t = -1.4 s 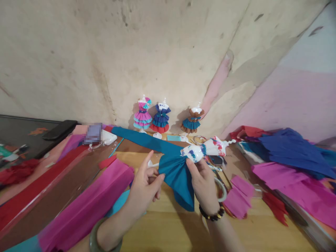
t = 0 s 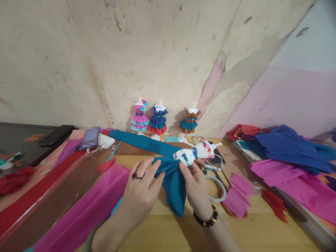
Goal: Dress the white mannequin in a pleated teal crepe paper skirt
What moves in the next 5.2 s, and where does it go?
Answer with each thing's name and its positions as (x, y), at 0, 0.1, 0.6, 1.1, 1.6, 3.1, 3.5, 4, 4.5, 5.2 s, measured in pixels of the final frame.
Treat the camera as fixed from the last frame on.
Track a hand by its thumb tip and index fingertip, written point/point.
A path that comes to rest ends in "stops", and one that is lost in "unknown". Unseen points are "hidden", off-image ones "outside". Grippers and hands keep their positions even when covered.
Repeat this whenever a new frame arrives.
white miniature mannequin: (187, 156) (186, 156) (167, 170) (164, 170) (159, 167) (161, 169) (162, 169) (161, 170) (149, 161) (150, 160)
pleated teal crepe paper skirt: (173, 183) (173, 183) (167, 207) (166, 205) (167, 199) (166, 205) (166, 204) (166, 206) (155, 187) (152, 186)
left hand: (157, 180)/(164, 177) (158, 179)/(161, 179) (164, 182)/(159, 169) (163, 181)/(157, 161) (162, 180)/(159, 165) (163, 183)/(162, 168) (164, 182)/(165, 167) (166, 183)/(163, 170) (156, 167)/(153, 166) (155, 167)/(154, 163)
right hand: (179, 161)/(177, 157) (179, 161)/(176, 157) (163, 179)/(159, 172) (170, 173)/(159, 172) (166, 181)/(167, 183) (168, 181)/(169, 186) (167, 180)/(168, 184) (165, 181)/(168, 185) (167, 205)/(155, 193) (155, 213)/(146, 210)

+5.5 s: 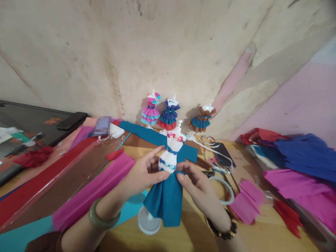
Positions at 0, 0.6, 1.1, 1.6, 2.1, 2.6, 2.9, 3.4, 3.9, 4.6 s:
white miniature mannequin: (168, 162) (170, 164) (169, 162) (168, 162) (170, 164) (171, 165) (172, 165) (172, 165) (170, 167) (160, 157)
pleated teal crepe paper skirt: (166, 198) (171, 201) (171, 198) (169, 197) (171, 199) (172, 203) (173, 204) (175, 204) (172, 204) (162, 184)
left hand: (170, 173)/(163, 146) (171, 181)/(172, 153) (170, 177)/(168, 154) (169, 175)/(167, 152) (170, 178)/(168, 154) (170, 179)/(168, 153) (172, 180)/(170, 154) (172, 181)/(170, 153) (175, 179)/(171, 159) (165, 162)/(162, 155)
right hand: (178, 174)/(176, 170) (174, 178)/(174, 183) (175, 177)/(176, 184) (174, 181)/(173, 185) (175, 180)/(175, 182) (176, 183)/(174, 185) (176, 179)/(176, 184) (177, 179)/(177, 183) (174, 179)/(177, 185) (167, 200)/(159, 196)

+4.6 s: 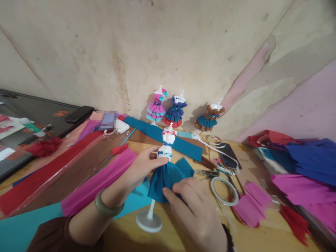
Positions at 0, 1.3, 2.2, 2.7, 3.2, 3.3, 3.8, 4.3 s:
white miniature mannequin: (165, 153) (176, 165) (175, 162) (176, 164) stops
pleated teal crepe paper skirt: (166, 180) (175, 202) (175, 199) stops
left hand: (170, 159)/(167, 151) (176, 179)/(178, 153) (175, 176)/(177, 151) (174, 180)/(178, 150) (175, 183)/(180, 150) (175, 184)/(179, 151) (174, 182)/(177, 151) (178, 183)/(177, 155)
right hand: (172, 196)/(163, 191) (177, 181)/(178, 177) (182, 181)/(181, 184) (180, 183)/(178, 185) (182, 182)/(180, 184) (182, 181)/(180, 185) (182, 178)/(180, 183) (180, 178)/(180, 183)

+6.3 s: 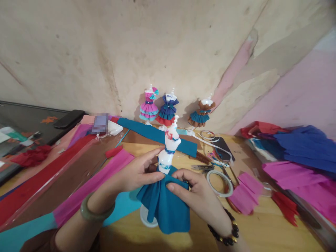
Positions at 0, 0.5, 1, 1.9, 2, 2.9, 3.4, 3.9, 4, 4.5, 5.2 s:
white miniature mannequin: (165, 161) (167, 163) (166, 162) (167, 163) (167, 163) (170, 166) (171, 167) (167, 159) (161, 151) (157, 149) (160, 152)
pleated teal crepe paper skirt: (166, 203) (161, 197) (162, 199) (168, 203) (168, 204) (170, 207) (171, 207) (167, 195) (166, 181) (159, 176) (160, 179)
left hand: (165, 175)/(170, 149) (165, 182)/(170, 151) (166, 177)/(171, 149) (166, 180)/(171, 151) (166, 180)/(172, 151) (167, 183)/(173, 153) (168, 184)/(174, 154) (169, 170)/(170, 150) (166, 161)/(164, 146) (162, 154)/(160, 147) (163, 157)/(159, 143)
right hand: (168, 183)/(171, 186) (168, 182)/(168, 186) (170, 185)/(167, 188) (170, 182)/(168, 184) (171, 181)/(168, 185) (170, 183)/(173, 185) (171, 182)/(178, 184) (176, 179)/(178, 170) (178, 187)/(179, 166) (162, 196)/(154, 195) (163, 194)/(154, 191)

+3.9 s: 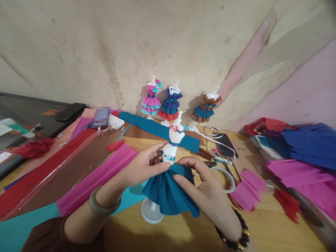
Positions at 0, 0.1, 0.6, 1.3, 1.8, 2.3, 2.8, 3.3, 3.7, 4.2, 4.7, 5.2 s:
white miniature mannequin: (169, 154) (163, 146) (160, 144) (162, 147) (162, 147) (162, 146) (159, 144) (159, 142) (161, 145) (160, 144) (169, 149) (179, 161)
pleated teal crepe paper skirt: (169, 190) (168, 177) (161, 171) (162, 174) (160, 174) (160, 176) (160, 172) (159, 169) (161, 174) (161, 171) (174, 185) (184, 196)
left hand: (171, 165)/(173, 145) (168, 156)/(166, 141) (164, 148)/(163, 142) (166, 152)/(161, 138) (166, 153)/(160, 139) (165, 152)/(159, 138) (162, 150)/(155, 137) (160, 148)/(154, 136) (163, 150)/(157, 137) (163, 150)/(156, 136) (171, 164)/(165, 135) (178, 174)/(164, 137)
right hand: (178, 174)/(181, 166) (181, 183)/(182, 161) (164, 191)/(156, 190) (165, 189)/(156, 185) (168, 184)/(155, 178) (168, 185)/(161, 182) (163, 191)/(156, 191) (164, 196)/(155, 192) (168, 187)/(161, 182) (167, 187)/(157, 185) (190, 171)/(189, 158) (184, 162)/(183, 164)

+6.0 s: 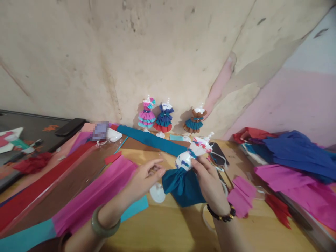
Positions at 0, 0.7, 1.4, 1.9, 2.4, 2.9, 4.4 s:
white miniature mannequin: (185, 161) (162, 173) (174, 163) (168, 161) (163, 157) (164, 158) (169, 159)
pleated teal crepe paper skirt: (183, 186) (169, 208) (176, 198) (169, 196) (166, 192) (165, 191) (171, 194)
left hand: (164, 169)/(163, 163) (160, 188)/(154, 172) (170, 174)/(166, 162) (167, 173)/(162, 158) (161, 169)/(157, 155) (163, 171)/(158, 155) (165, 169)/(161, 157)
right hand: (190, 159)/(188, 160) (164, 176)/(165, 172) (176, 163)/(176, 158) (174, 166)/(170, 158) (166, 177)/(165, 175) (167, 177)/(161, 173) (168, 174)/(172, 175)

